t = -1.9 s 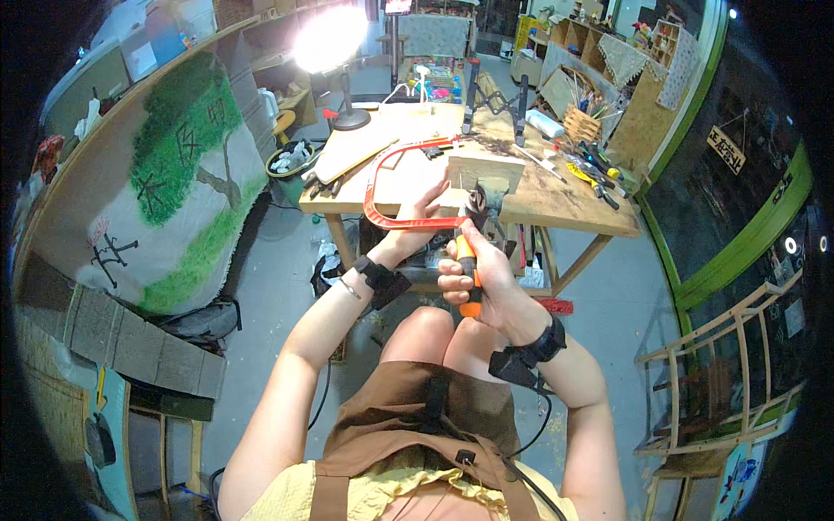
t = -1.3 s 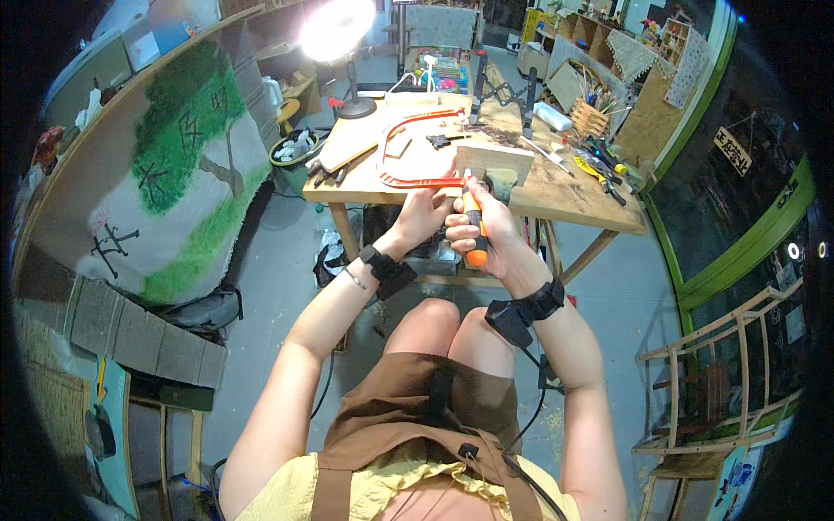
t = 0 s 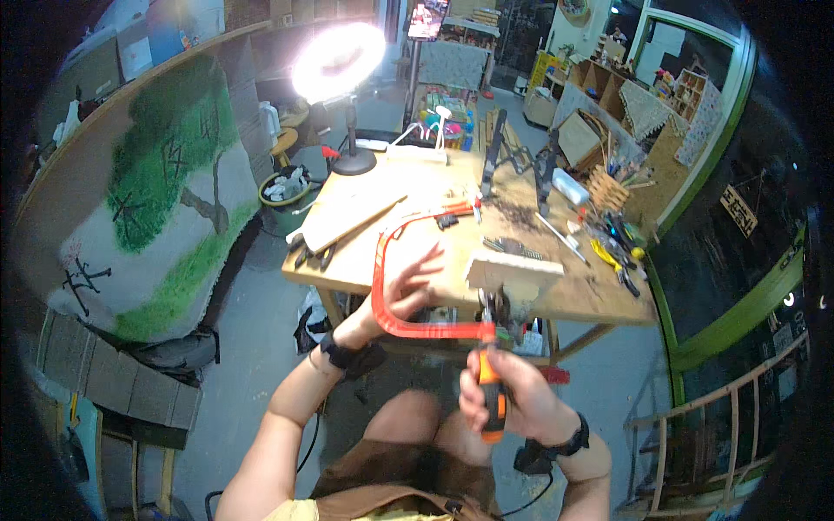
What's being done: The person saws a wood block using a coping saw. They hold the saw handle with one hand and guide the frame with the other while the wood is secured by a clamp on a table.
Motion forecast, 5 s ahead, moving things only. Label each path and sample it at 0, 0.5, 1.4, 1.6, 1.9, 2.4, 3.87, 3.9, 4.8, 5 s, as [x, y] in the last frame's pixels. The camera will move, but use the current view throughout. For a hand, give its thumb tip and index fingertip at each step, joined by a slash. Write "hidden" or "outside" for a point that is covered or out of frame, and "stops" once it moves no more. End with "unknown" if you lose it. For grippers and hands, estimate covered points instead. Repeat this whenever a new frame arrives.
red coping saw with orange and black handle: [437, 331] [432, 350] [434, 351] [433, 347] [434, 341] [440, 332] [437, 291] [434, 297] [437, 283] [431, 302]
left hand: [427, 292]/[435, 247] [432, 303]/[442, 257] [437, 303]/[448, 257] [436, 300]/[446, 254] [438, 295]/[446, 252] [444, 291]/[452, 249] [467, 273]/[468, 263] stops
right hand: [497, 348]/[478, 369] [499, 424]/[465, 397] [502, 427]/[469, 404] [496, 421]/[469, 401] [494, 418]/[464, 403] [497, 380]/[487, 371] [497, 303]/[473, 328] [499, 304]/[474, 329] [499, 288]/[476, 319] [492, 311]/[470, 340]

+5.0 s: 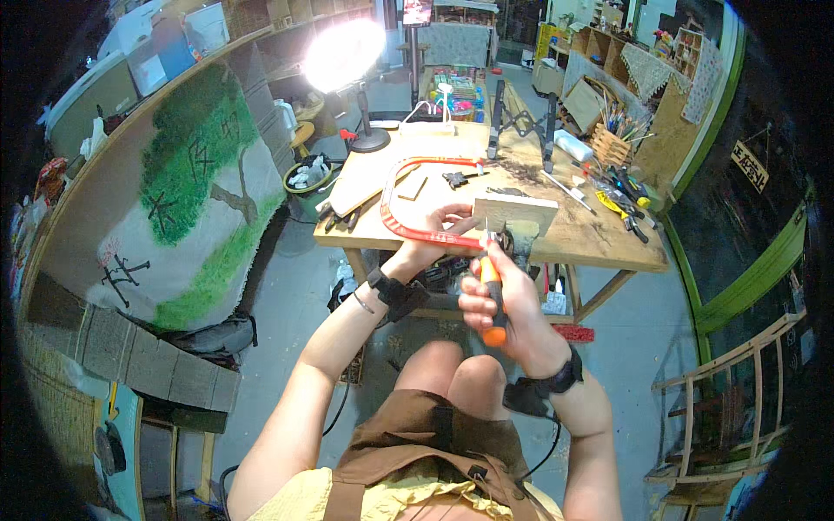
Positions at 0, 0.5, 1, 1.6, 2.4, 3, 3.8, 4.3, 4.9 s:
red coping saw with orange and black handle: [440, 238] [444, 236] [442, 229] [443, 258] [441, 249] [442, 246] [446, 265] [449, 253] [445, 269]
right hand: [495, 243]/[478, 269] [497, 238]/[482, 264] [498, 229]/[483, 258] [504, 258]/[488, 287] [502, 247]/[490, 276] [500, 247]/[488, 278] [505, 262]/[491, 290] [507, 252]/[492, 279] [509, 267]/[491, 295]

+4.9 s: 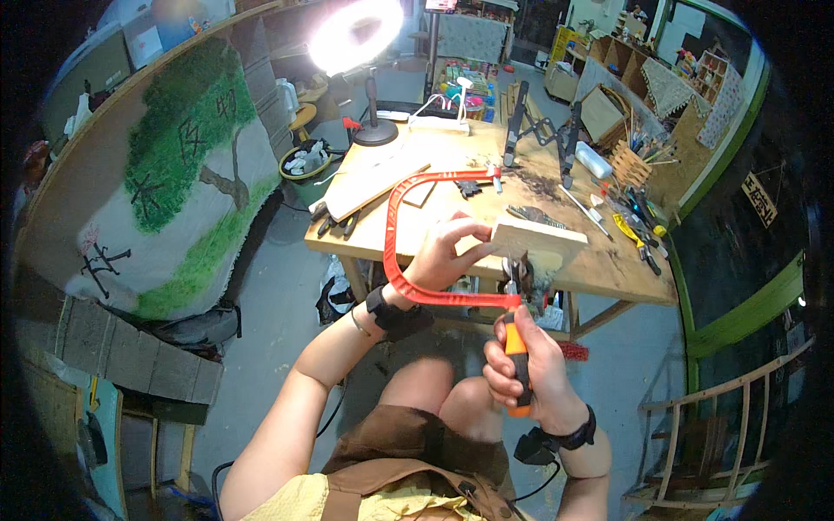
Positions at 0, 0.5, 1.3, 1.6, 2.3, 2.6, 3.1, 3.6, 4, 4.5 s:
red coping saw with orange and black handle: [456, 300] [456, 275] [457, 265] [450, 273] [452, 272] [452, 294] [457, 256] [447, 279] [454, 280] [455, 251]
left hand: [491, 247]/[488, 236] [493, 258]/[492, 243] [495, 247]/[492, 238] [493, 247]/[490, 234] [492, 242]/[490, 228] [489, 242]/[487, 232] [491, 238]/[492, 228] [482, 236]/[479, 223] stops
right hand: [529, 305]/[505, 334] [528, 282]/[506, 310] [527, 275]/[504, 304] [518, 278]/[499, 308] [521, 272]/[501, 306] [519, 301]/[501, 332] [520, 261]/[504, 292] [504, 287]/[487, 320] [514, 287]/[490, 322] [509, 262]/[492, 290]

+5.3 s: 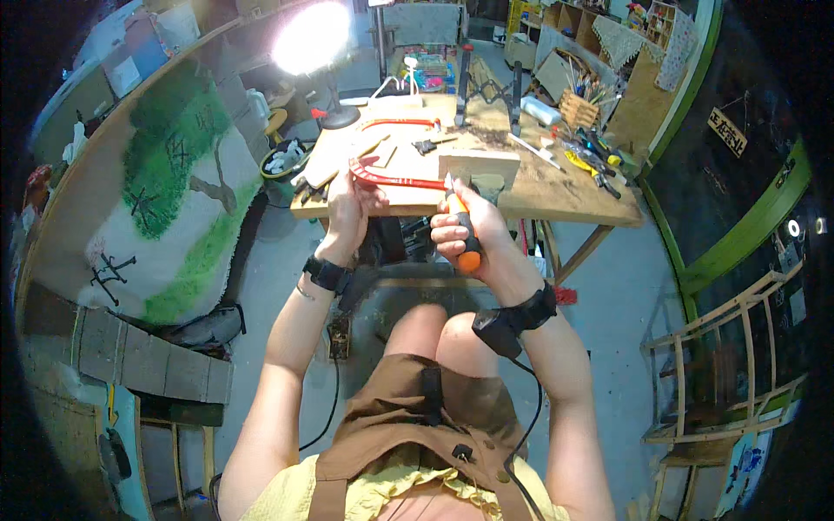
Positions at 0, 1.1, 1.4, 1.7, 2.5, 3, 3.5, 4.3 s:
red coping saw with orange and black handle: [405, 182] [421, 163] [410, 187] [411, 202] [404, 194] [402, 167] [409, 211] [408, 195]
left hand: [351, 170]/[376, 160] [437, 181]/[438, 175] [440, 181]/[439, 171] [438, 186]/[434, 172] [439, 180]/[435, 170] [433, 182]/[435, 172] [441, 176]/[439, 169] [442, 178]/[441, 169]
right hand: [458, 181]/[447, 207] [451, 199]/[446, 214] [452, 219]/[455, 227] [453, 224]/[450, 231] [448, 216]/[442, 228] [442, 192]/[439, 207] [458, 233]/[451, 247] [448, 218]/[443, 227]

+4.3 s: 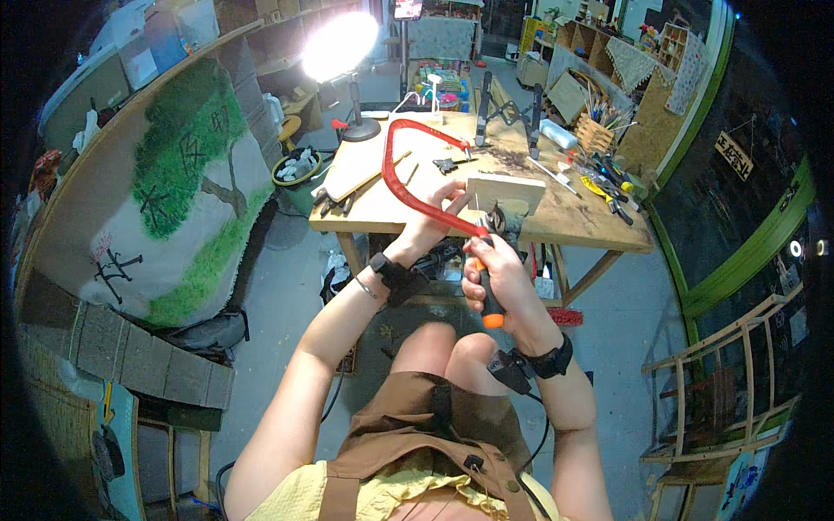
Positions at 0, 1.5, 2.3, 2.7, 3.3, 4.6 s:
right hand: [477, 240]/[472, 249] [487, 248]/[484, 259] [483, 238]/[477, 248] [481, 231]/[479, 237] [483, 243]/[483, 251] [491, 230]/[477, 238]

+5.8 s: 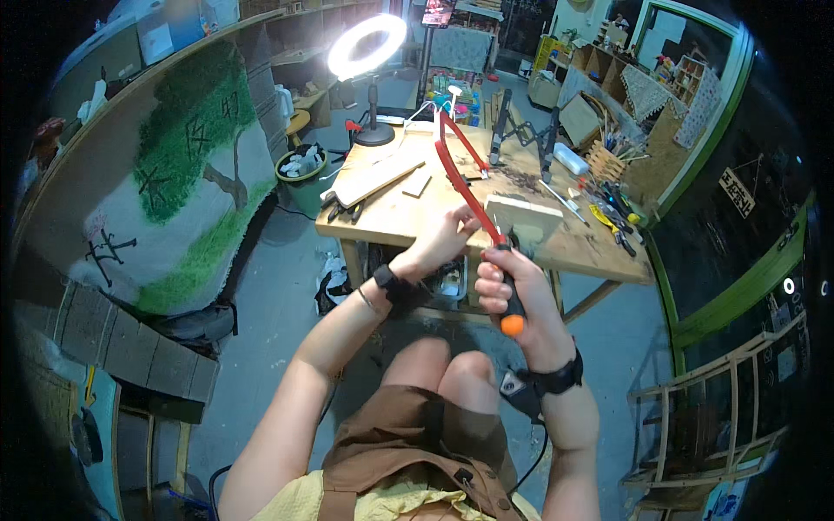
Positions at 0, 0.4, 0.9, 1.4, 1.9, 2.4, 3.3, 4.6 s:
red coping saw with orange and black handle: [469, 198] [473, 202] [469, 196] [490, 198] [518, 202] [510, 207] [498, 194] [486, 199]
left hand: [478, 220]/[482, 214] [444, 206]/[441, 169] [424, 189]/[405, 142] [466, 187]/[465, 129] [468, 200]/[478, 170] [478, 216]/[475, 209] stops
right hand: [494, 251]/[495, 255] [490, 252]/[490, 256] [490, 248]/[496, 256] [495, 258]/[492, 260] [503, 252]/[490, 260] [495, 262]/[483, 272] [492, 252]/[482, 263] [487, 253]/[482, 257]

